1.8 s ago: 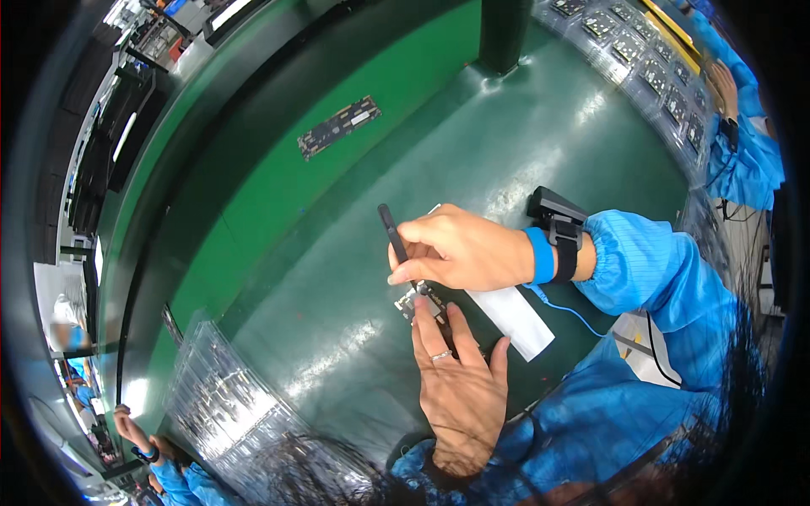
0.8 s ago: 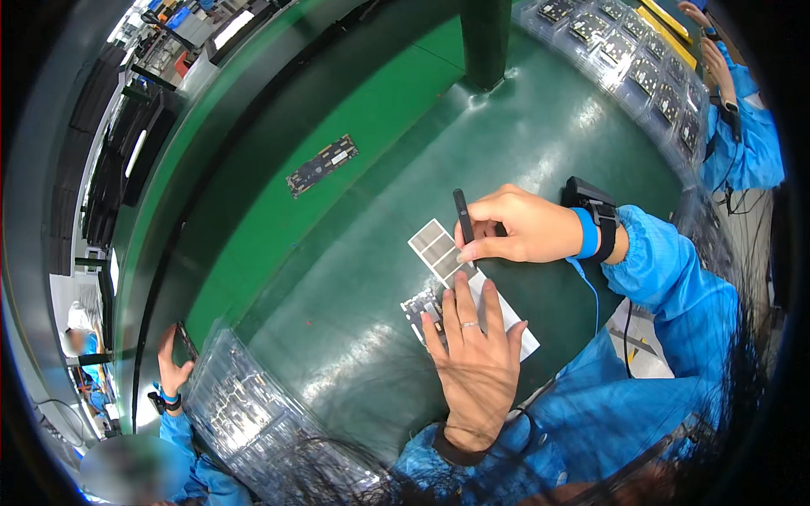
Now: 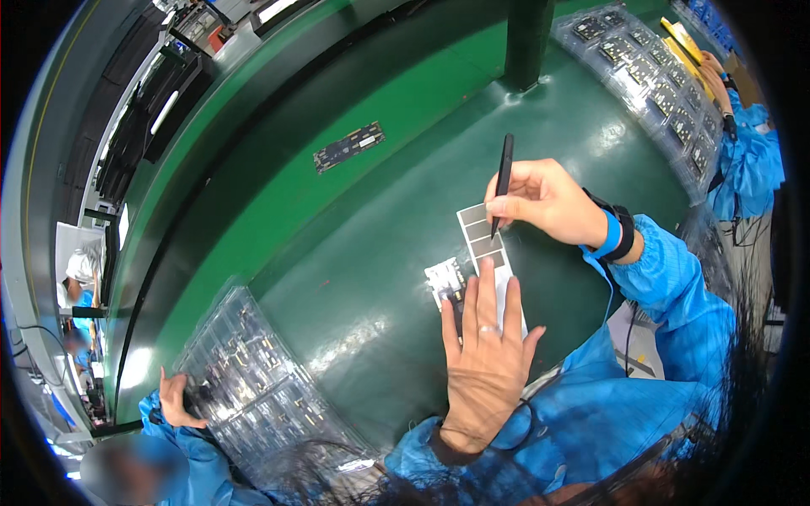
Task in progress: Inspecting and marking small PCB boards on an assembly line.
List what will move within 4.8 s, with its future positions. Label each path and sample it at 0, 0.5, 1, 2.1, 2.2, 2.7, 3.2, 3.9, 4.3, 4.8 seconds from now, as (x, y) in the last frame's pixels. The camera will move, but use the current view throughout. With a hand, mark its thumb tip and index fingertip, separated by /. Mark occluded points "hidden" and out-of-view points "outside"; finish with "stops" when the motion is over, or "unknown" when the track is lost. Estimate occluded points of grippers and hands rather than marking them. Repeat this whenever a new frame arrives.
black tweezers: (501, 186) (442, 252) (454, 246) (444, 217) (429, 176) (399, 181) (447, 193) (499, 208) (489, 245) (498, 246)
small black circuit board: (451, 293) (461, 308) (476, 300) (448, 289) (445, 290) (441, 293) (412, 309) (350, 271) (322, 171) (304, 179)
small black circuit board: (348, 147) (348, 147) (348, 147) (348, 147) (348, 147) (348, 147) (298, 186) (481, 251) (466, 311) (464, 322)
left hand: (531, 329)/(501, 281) (513, 356)/(475, 314) (520, 353)/(482, 311) (511, 342)/(467, 298) (510, 342)/(467, 302) (520, 343)/(472, 301) (480, 322)/(442, 288) (394, 258)/(353, 229) (333, 173)/(307, 170) (394, 230)/(366, 200)
right hand: (489, 210)/(485, 210) (439, 275)/(440, 270) (447, 272)/(449, 267) (429, 251)/(426, 245) (414, 210)/(412, 207) (384, 204)/(390, 203) (320, 183)/(323, 155) (511, 211)/(511, 189) (485, 286)/(485, 263) (489, 267)/(480, 252)

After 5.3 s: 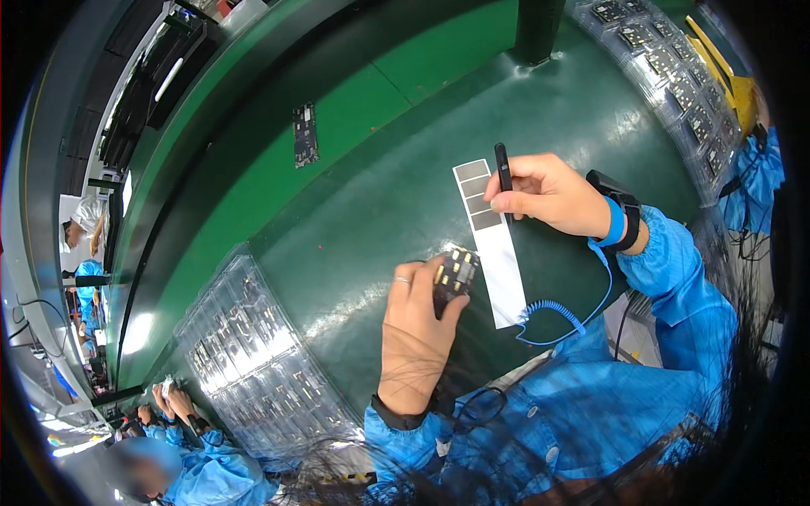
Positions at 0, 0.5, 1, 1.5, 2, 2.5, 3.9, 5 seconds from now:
black tweezers: (505, 183) (512, 192) (518, 178) (516, 174) (516, 172) (519, 172) (473, 161) (427, 195)
small black circuit board: (452, 281) (446, 278) (447, 261) (447, 261) (447, 261) (447, 261) (447, 261) (458, 272)
left hand: (464, 306)/(445, 263) (445, 278)/(425, 236) (511, 290)/(499, 239) (521, 292)/(507, 242) (522, 291)/(510, 244) unknown
right hand: (494, 205)/(488, 201) (503, 225)/(499, 209) (505, 203)/(506, 192) (504, 200)/(506, 189) (503, 196)/(504, 191) (505, 194)/(507, 189) (457, 190)/(461, 188) (421, 227)/(428, 221)

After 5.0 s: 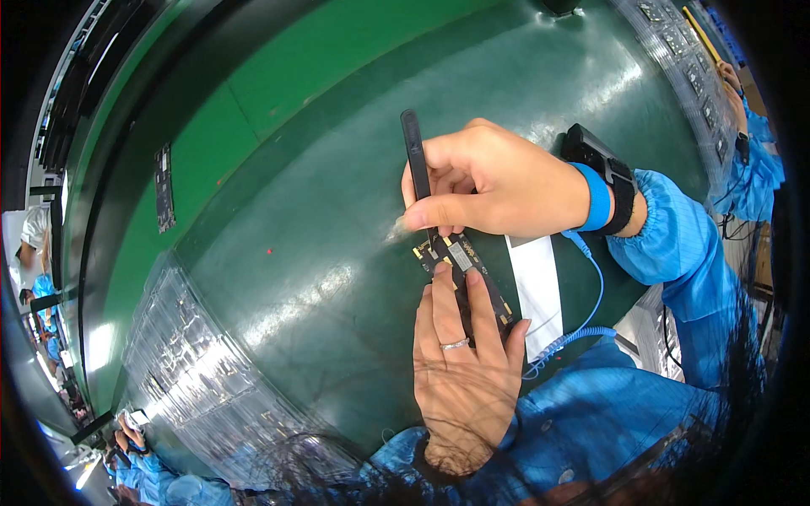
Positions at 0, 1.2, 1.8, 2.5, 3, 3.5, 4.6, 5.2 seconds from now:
black tweezers: (419, 175) (413, 176) (414, 175) (553, 157) (548, 161) (464, 137) (444, 165) (506, 110)
small black circuit board: (463, 281) (463, 277) (463, 276) (451, 262) (451, 262) (451, 262) (453, 262) (456, 256)
left hand: (518, 327)/(473, 274) (522, 319)/(472, 269) (520, 308)/(462, 262) (566, 296)/(534, 233) (561, 295)/(529, 237) (545, 309)/(506, 255) (520, 311)/(476, 260) (538, 284)/(486, 241)
right hand: (413, 223)/(420, 212) (407, 222)/(424, 211) (408, 220)/(423, 207) (541, 188)/(541, 179) (536, 200)/(538, 188) (447, 183)/(455, 179) (425, 209)/(436, 201) (501, 131)/(500, 128)

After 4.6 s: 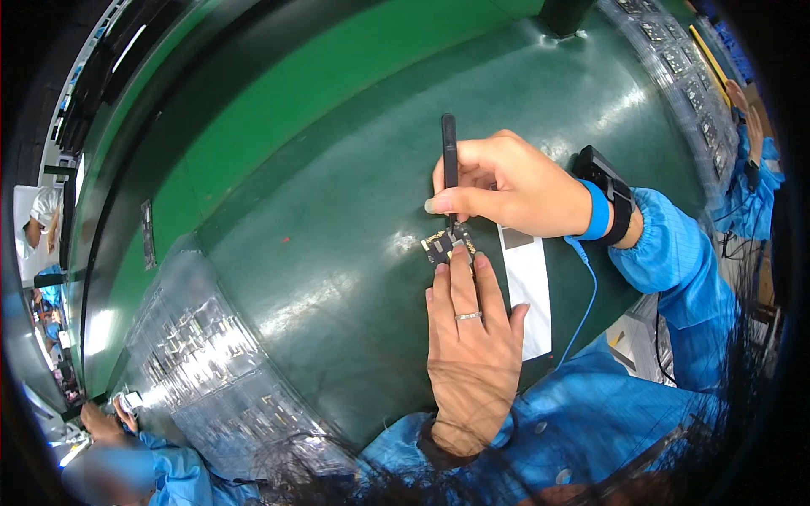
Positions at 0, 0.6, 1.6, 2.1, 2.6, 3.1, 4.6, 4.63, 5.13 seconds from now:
black tweezers: (451, 171) (507, 122) (546, 170) (529, 177) (508, 187) (482, 199) (454, 218) (461, 216) (454, 221)
small black circuit board: (456, 262) (458, 257) (449, 272) (449, 272) (449, 272) (462, 288) stops
left hand: (518, 312)/(477, 260) (535, 287)/(487, 243) (542, 285)/(515, 237) (553, 258)/(524, 211) (545, 305)/(506, 257) (525, 363)/(487, 318) (526, 348)/(480, 305) (528, 348)/(483, 304) (531, 343)/(480, 298)
right hand: (432, 210)/(442, 204) (502, 142)/(502, 139) (536, 194)/(528, 186) (545, 149)/(537, 142) (514, 180)/(515, 179) (465, 238)/(460, 230) (441, 263)/(440, 250) (445, 262)/(444, 248) (447, 260)/(442, 247)

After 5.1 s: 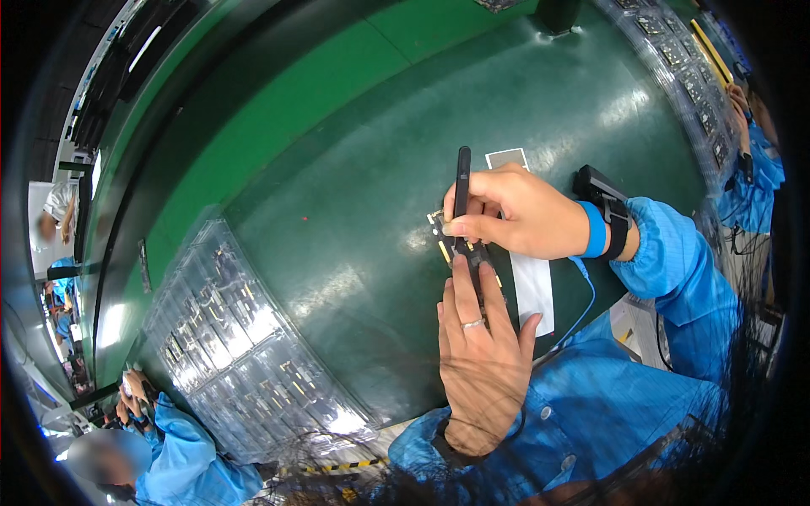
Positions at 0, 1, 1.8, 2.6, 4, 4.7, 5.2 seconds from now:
black tweezers: (461, 196) (527, 132) (511, 119) (555, 46) (525, 178) (521, 179) (553, 123)
small black circuit board: (466, 257) (347, 128) (261, 44) (271, 98) stops
small black circuit board: (497, 4) (497, 4) (497, 4) outside (422, 219) stops
left hand: (534, 315)/(485, 267) (417, 157)/(366, 125) (343, 44)/(333, 37) (442, 6)/outside (503, 280)/(492, 219) (503, 279)/(494, 215) (500, 284)/(486, 218)
right hand: (455, 231)/(450, 219) (502, 138)/(487, 130) (496, 127)/(484, 122) (555, 56)/(542, 39) (514, 206)/(510, 196) (510, 204)/(509, 195) (542, 137)/(528, 140)

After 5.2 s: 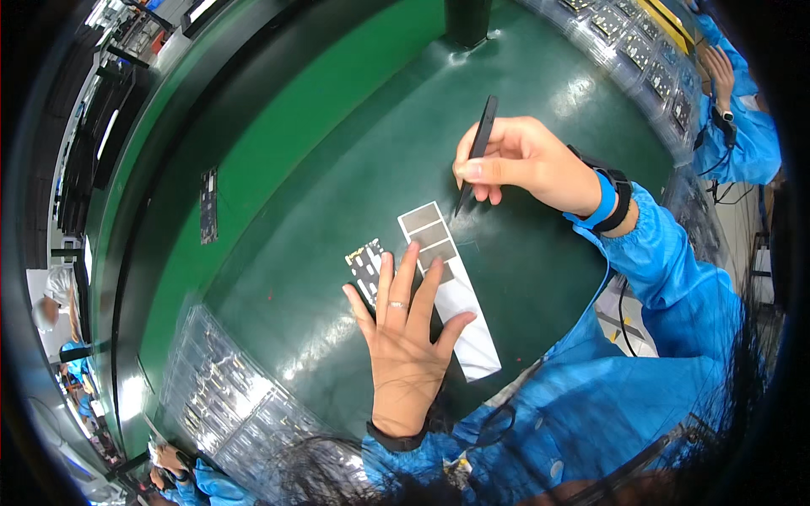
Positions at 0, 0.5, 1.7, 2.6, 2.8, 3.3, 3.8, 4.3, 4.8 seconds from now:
black tweezers: (476, 154) (465, 174) (614, 176) (374, 242) (393, 229) (406, 227) stops
small black circuit board: (375, 276) (369, 282) (399, 282) (396, 313) (399, 305) (407, 300) stops
left hand: (466, 319)/(435, 262) (466, 325)/(412, 260) (615, 321)/(613, 276) (452, 347)/(429, 312) (459, 343)/(424, 305) (465, 343)/(423, 301) stops
right hand: (465, 174)/(455, 179) (451, 190)/(442, 193) (619, 167)/(599, 176) (372, 278)/(368, 271) (387, 262)/(382, 256) (399, 263)/(393, 254) (404, 261)/(397, 252) stops

